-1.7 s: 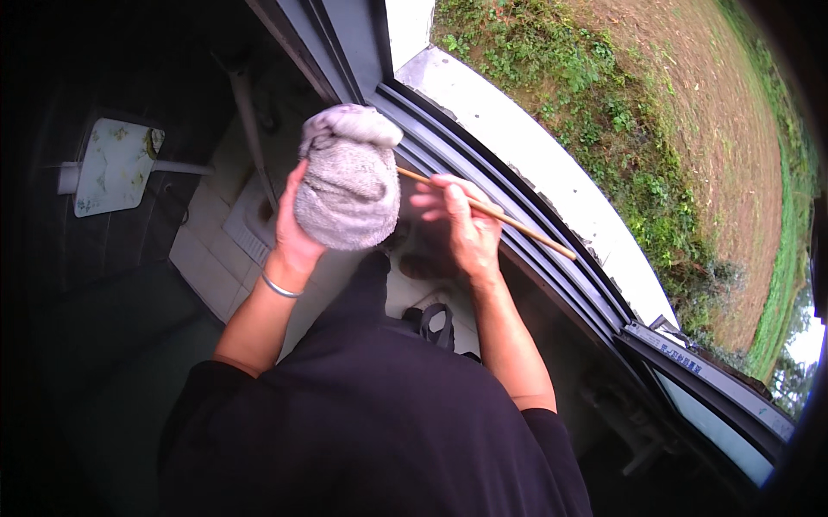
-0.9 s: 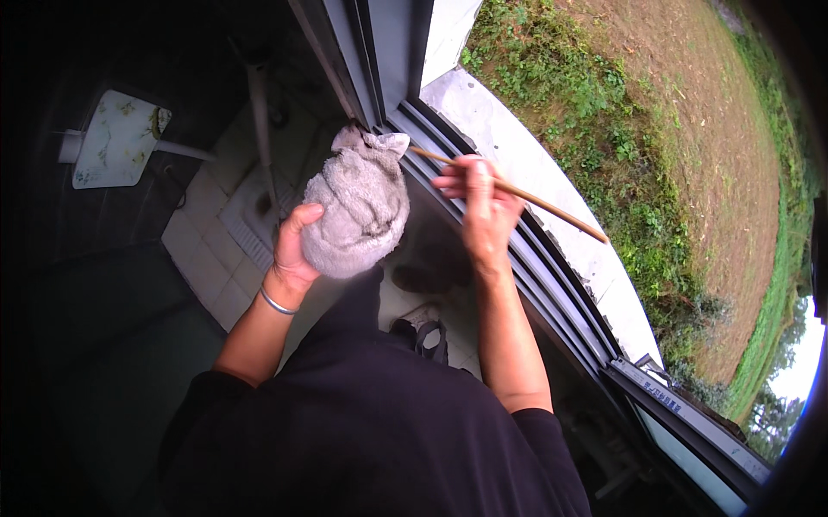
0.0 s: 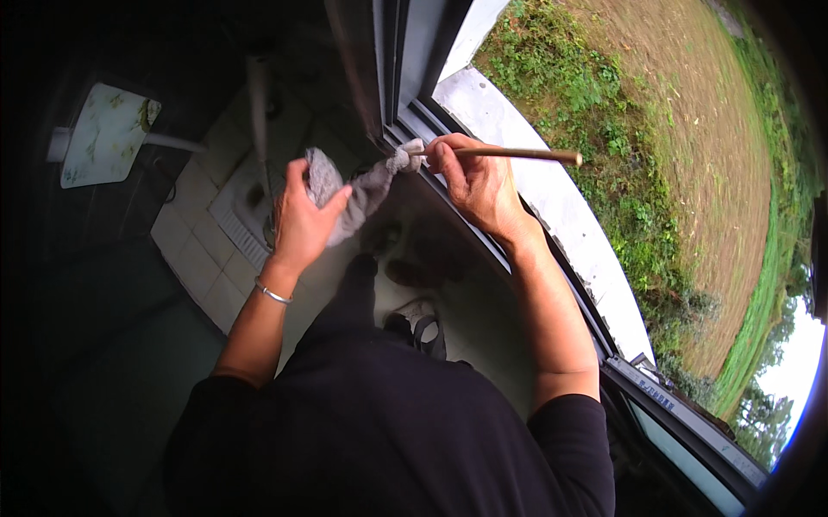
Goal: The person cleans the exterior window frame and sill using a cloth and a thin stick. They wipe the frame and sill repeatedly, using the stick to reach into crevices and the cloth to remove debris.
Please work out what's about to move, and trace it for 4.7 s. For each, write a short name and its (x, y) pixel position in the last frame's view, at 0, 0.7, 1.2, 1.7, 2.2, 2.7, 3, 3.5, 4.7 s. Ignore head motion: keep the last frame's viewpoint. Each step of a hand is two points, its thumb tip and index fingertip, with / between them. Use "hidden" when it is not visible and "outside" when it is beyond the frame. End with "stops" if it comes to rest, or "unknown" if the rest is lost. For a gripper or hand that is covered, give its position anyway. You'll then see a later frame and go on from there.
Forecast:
light grey cloth: (349, 196) (395, 217) (385, 195) (389, 192) (391, 199) (392, 201) (394, 204) (399, 202) (397, 196)
thin wooden stick: (498, 153) (510, 212) (472, 207) (478, 150) (462, 142) (468, 147) (464, 163) (508, 192) (485, 184)
left hand: (348, 186)/(319, 161) (397, 194)/(398, 186) (392, 158)/(391, 155) (393, 155)/(391, 153) (394, 155)/(395, 154) (400, 156)/(393, 150) (398, 161)/(390, 154) (404, 171)/(401, 167) (384, 151)/(395, 155)
right hand: (439, 147)/(433, 154) (461, 188)/(445, 188) (424, 166)/(414, 158) (427, 138)/(421, 143) (411, 133)/(407, 136) (409, 134)/(404, 136) (412, 143)/(408, 145) (465, 165)/(448, 163) (432, 152)/(426, 146)

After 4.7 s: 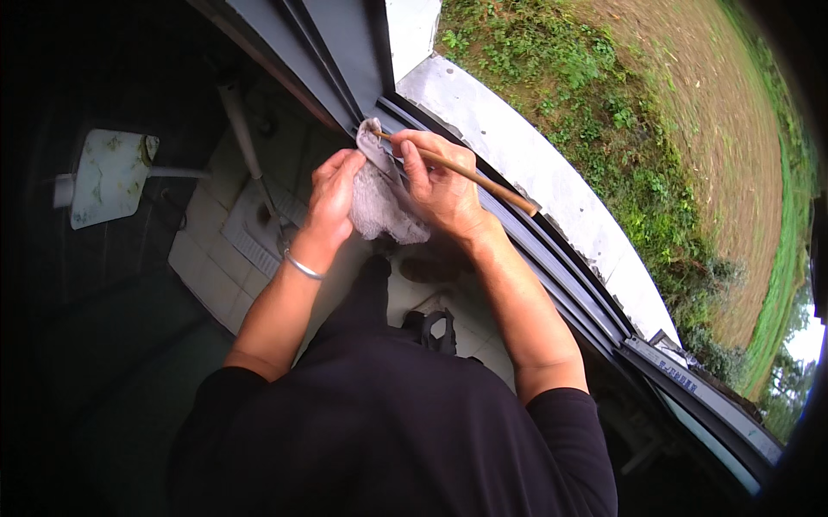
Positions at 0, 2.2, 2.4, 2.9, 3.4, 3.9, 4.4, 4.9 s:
light grey cloth: (380, 194) (407, 192) (404, 194) (407, 198) (448, 241) (369, 250) (335, 224) (334, 225)
thin wooden stick: (461, 169) (448, 110) (442, 140) (444, 102) (612, 220) (573, 274) (456, 161) (450, 136)
left hand: (361, 152)/(373, 154) (381, 128)/(393, 130) (382, 130)/(392, 132) (407, 141)/(411, 146) (449, 221)/(457, 214) (331, 222)/(351, 195) (304, 206)/(317, 184) (306, 203)/(317, 182)
right hand: (401, 145)/(396, 141) (403, 110)/(397, 113) (399, 115)/(395, 115) (404, 112)/(401, 117) (580, 202)/(560, 197) (537, 249)/(524, 241) (403, 141)/(397, 139) (397, 130)/(391, 134)

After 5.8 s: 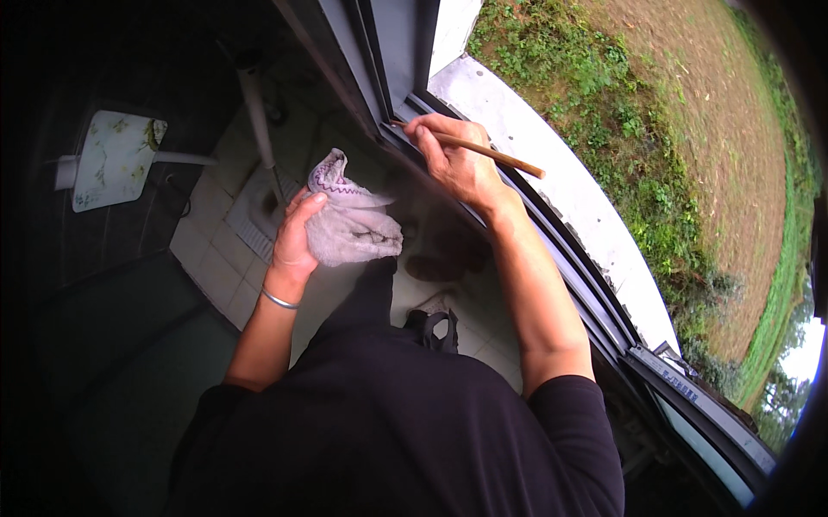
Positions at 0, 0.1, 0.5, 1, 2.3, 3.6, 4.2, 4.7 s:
light grey cloth: (350, 219) (350, 219) (350, 218) (352, 216) (351, 223) (347, 245) (342, 243) (354, 245)
thin wooden stick: (470, 145) (479, 146) (497, 148) (476, 146) (568, 146) (359, 255) (353, 251) (366, 254)
right hand: (425, 130)/(417, 133) (429, 133)/(421, 135) (441, 123)/(433, 125) (429, 121)/(421, 121) (518, 124)/(496, 124) (445, 160)/(439, 156) (505, 113)/(480, 84) (443, 144)/(439, 139)

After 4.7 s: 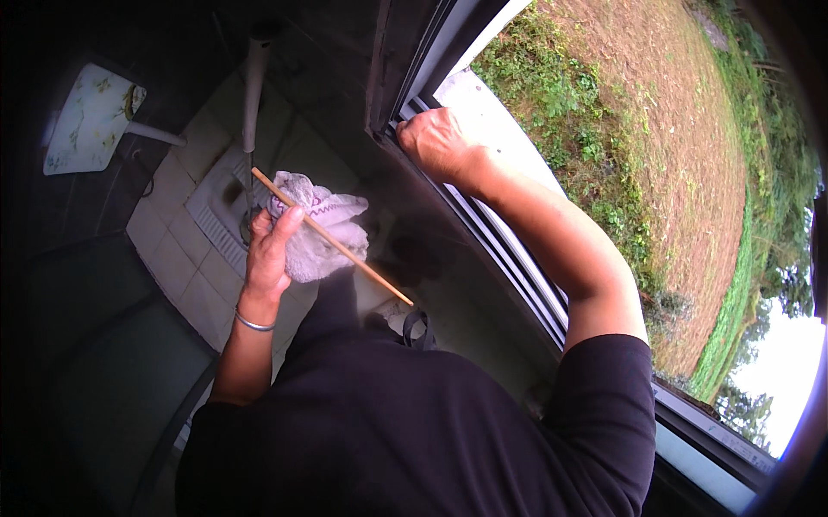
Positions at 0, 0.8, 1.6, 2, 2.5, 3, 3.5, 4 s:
light grey cloth: (320, 229) (336, 241) (495, 337) (547, 314) (541, 328) (448, 205) (542, 170) (364, 194)
thin wooden stick: (331, 239) (344, 242) (557, 373) (572, 428) (589, 376) (519, 244) (517, 251) (515, 258)
left hand: (293, 212)/(302, 196) (296, 207)/(311, 191) (504, 280)/(530, 276) (569, 268)/(574, 265) (553, 296)/(562, 287) (446, 248)/(457, 230) (502, 277)/(518, 260) (282, 114)/(352, 111)
right hand: (414, 141)/(410, 136) (471, 198)/(471, 194) (566, 392)/(562, 382) (576, 438)/(576, 426) (591, 368)/(580, 361) (501, 220)/(483, 218) (544, 215)/(532, 199) (542, 258)/(522, 255)

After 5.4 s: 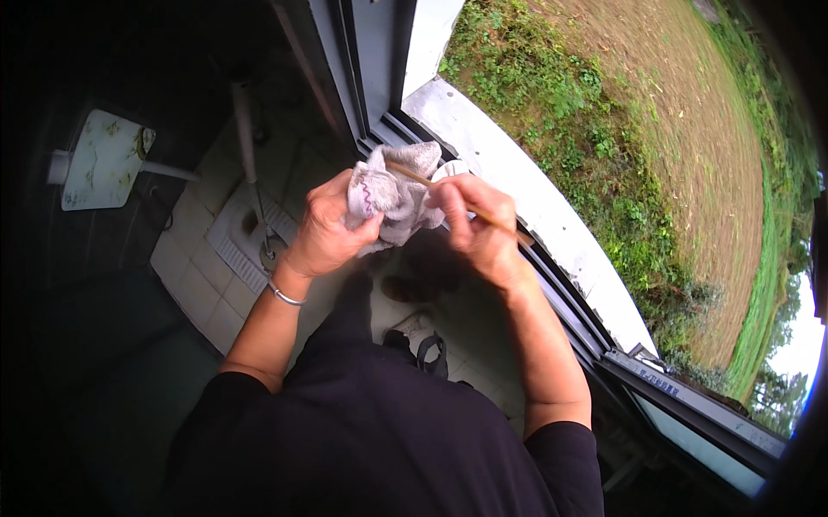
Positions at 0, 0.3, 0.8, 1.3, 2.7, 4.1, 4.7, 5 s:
light grey cloth: (395, 194) (379, 173) (388, 187) (407, 195) (380, 189) (378, 194) (461, 256) (512, 306)
thin wooden stick: (461, 202) (434, 159) (501, 199) (486, 209) (425, 182) (466, 219) (550, 313) (585, 358)
left hand: (380, 212)/(388, 195) (367, 187)/(369, 170) (370, 188)/(370, 173) (397, 250)/(413, 232) (387, 224)/(392, 200) (353, 186)/(360, 170) (435, 245)/(441, 238) (496, 296)/(504, 291)
right hand: (447, 188)/(440, 193) (404, 150)/(410, 160) (506, 182)/(484, 188) (480, 189)/(456, 187) (399, 161)/(396, 161) (452, 200)/(439, 190) (548, 309)/(538, 301) (584, 350)/(573, 339)

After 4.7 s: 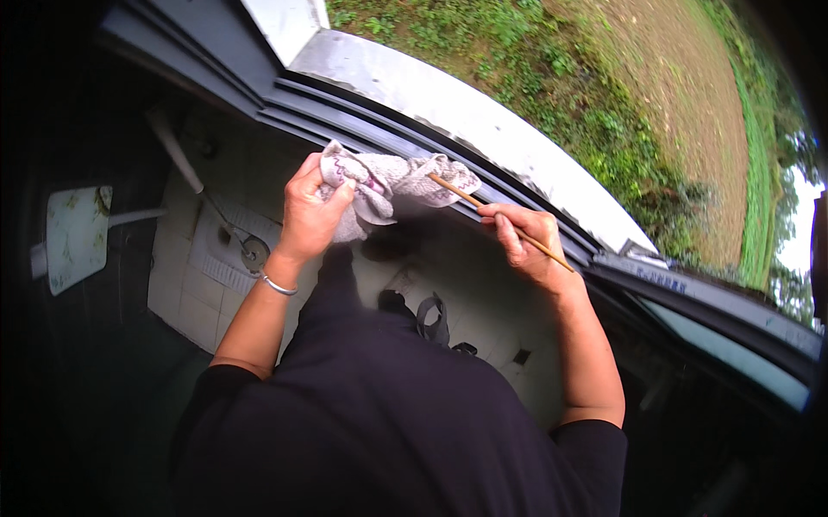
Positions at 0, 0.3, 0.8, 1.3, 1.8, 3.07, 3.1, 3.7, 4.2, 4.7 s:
light grey cloth: (382, 185) (452, 222) (303, 153) (345, 151) (540, 253) outside outside (608, 208) (576, 211) (486, 118)
thin wooden stick: (503, 221) (563, 265) (393, 152) (460, 186) (592, 304) (682, 222) (680, 226) (620, 335) (620, 297) (540, 193)
left hand: (351, 182)/(355, 173) (430, 216)/(439, 208) (284, 158)/(285, 136) (320, 149)/(325, 132) (527, 251)/(521, 253) outside outside (624, 145)/(633, 139) (595, 178)/(598, 174) (500, 75)/(509, 64)
right hand: (499, 217)/(487, 212) (558, 255)/(543, 246) (376, 140)/(361, 132) (446, 181)/(435, 172) (584, 290)/(581, 279) (690, 195)/(674, 164) (689, 211)/(673, 181) (629, 321)/(615, 310) (626, 280)/(602, 282) (538, 169)/(503, 175)

